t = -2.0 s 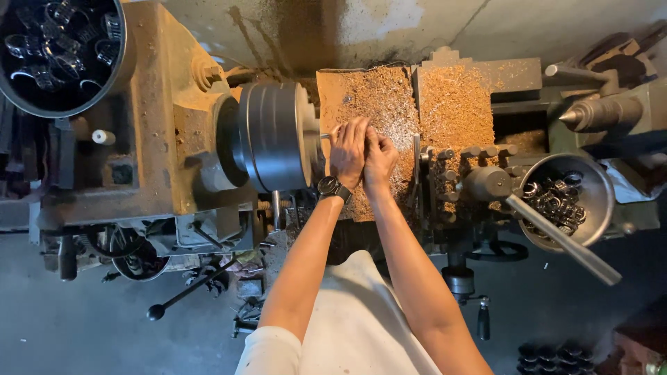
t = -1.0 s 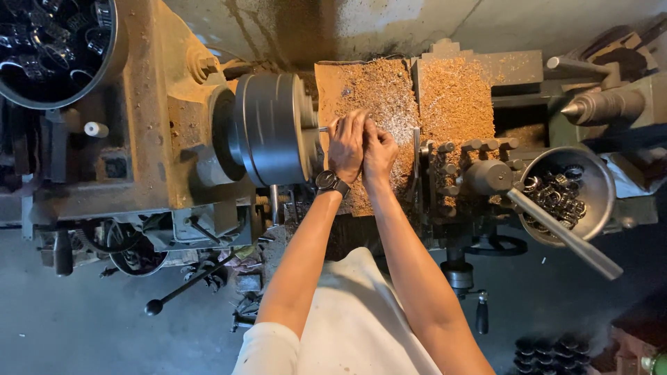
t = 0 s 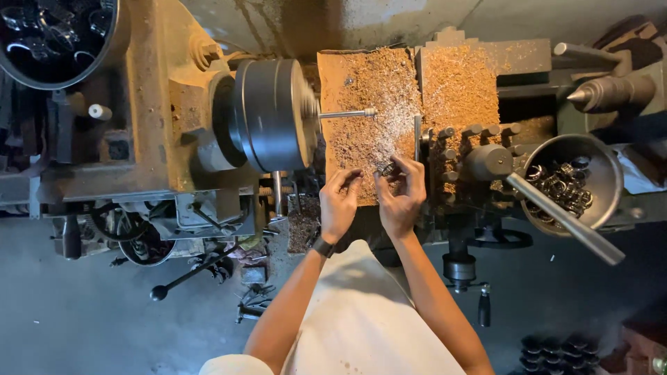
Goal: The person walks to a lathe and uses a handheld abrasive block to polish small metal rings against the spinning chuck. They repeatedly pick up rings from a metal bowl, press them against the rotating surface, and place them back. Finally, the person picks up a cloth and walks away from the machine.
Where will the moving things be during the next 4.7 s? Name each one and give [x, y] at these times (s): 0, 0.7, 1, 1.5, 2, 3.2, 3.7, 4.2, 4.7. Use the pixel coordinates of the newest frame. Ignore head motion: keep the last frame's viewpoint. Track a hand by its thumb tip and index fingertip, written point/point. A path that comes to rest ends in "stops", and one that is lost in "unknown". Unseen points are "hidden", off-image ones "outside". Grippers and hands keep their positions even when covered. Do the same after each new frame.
small metal ring: [386, 168] [373, 173] [378, 162] [371, 114] hidden hidden hidden [369, 110] [368, 112]
left hand: [359, 178]/[358, 170] [359, 174]/[372, 174] [373, 169]/[375, 163] [363, 119]/[369, 101] [366, 114]/[366, 101] stops
right hand: [378, 173]/[393, 158] [373, 182]/[378, 165] [385, 168]/[383, 160] [372, 118]/[367, 117] stops

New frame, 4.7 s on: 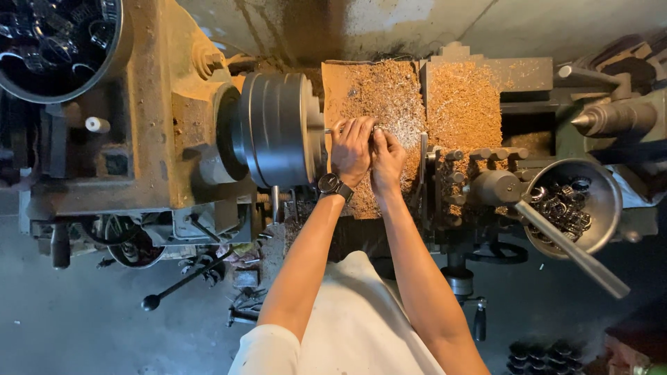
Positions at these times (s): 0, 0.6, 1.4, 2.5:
small metal ring: [375, 128] hidden hidden [368, 195]
left hand: [371, 129]/[373, 116] [372, 128]/[374, 113] [374, 127]/[376, 114] [221, 232]/[189, 234]
right hand: [380, 130]/[371, 128] [378, 126]/[370, 133] [381, 124]/[373, 133] [365, 206]/[375, 189]

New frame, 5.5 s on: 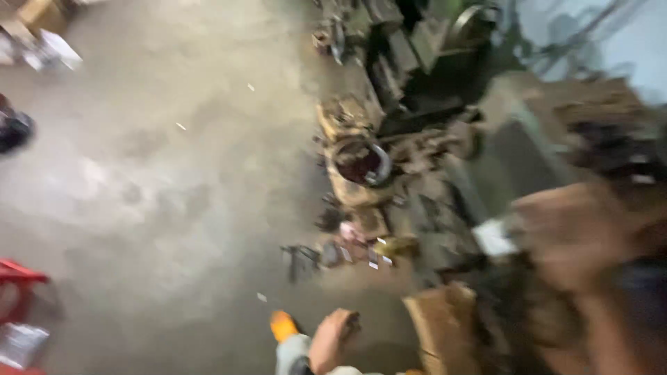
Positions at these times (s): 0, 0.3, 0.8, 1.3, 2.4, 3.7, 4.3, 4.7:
blue and grey cloth: [353, 153] [353, 153] [353, 153] [353, 153] [356, 97] [269, 2] [199, 69] [241, 7]
left hand: [353, 330]/[353, 315] [225, 301]/[224, 288] [205, 237]/[205, 231] unknown
right hand: [460, 222]/[457, 206] [294, 271]/[295, 269] [285, 224]/[285, 224] [355, 200]/[358, 199] [362, 110]/[369, 109] outside [224, 100]/[228, 97] [228, 18]/[233, 25]

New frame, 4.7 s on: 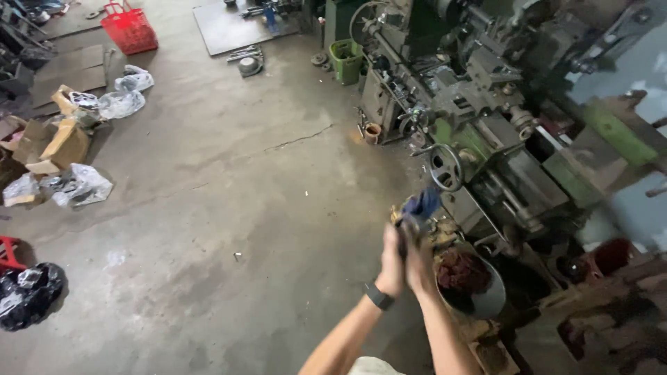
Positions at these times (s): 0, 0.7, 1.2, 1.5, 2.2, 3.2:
blue and grey cloth: [416, 211] [404, 206] [429, 258] [458, 254] [436, 255] [435, 272]
left hand: [387, 228]/[409, 216] [408, 212]/[408, 202] [427, 238]/[433, 243] [452, 269]/[454, 235] [439, 238]/[437, 232] [456, 247]/[456, 255]
right hand: [407, 232]/[404, 232] [442, 263]/[427, 245] [418, 270]/[410, 265] [445, 273]/[447, 263] [447, 255]/[457, 235] [463, 295]/[461, 292]

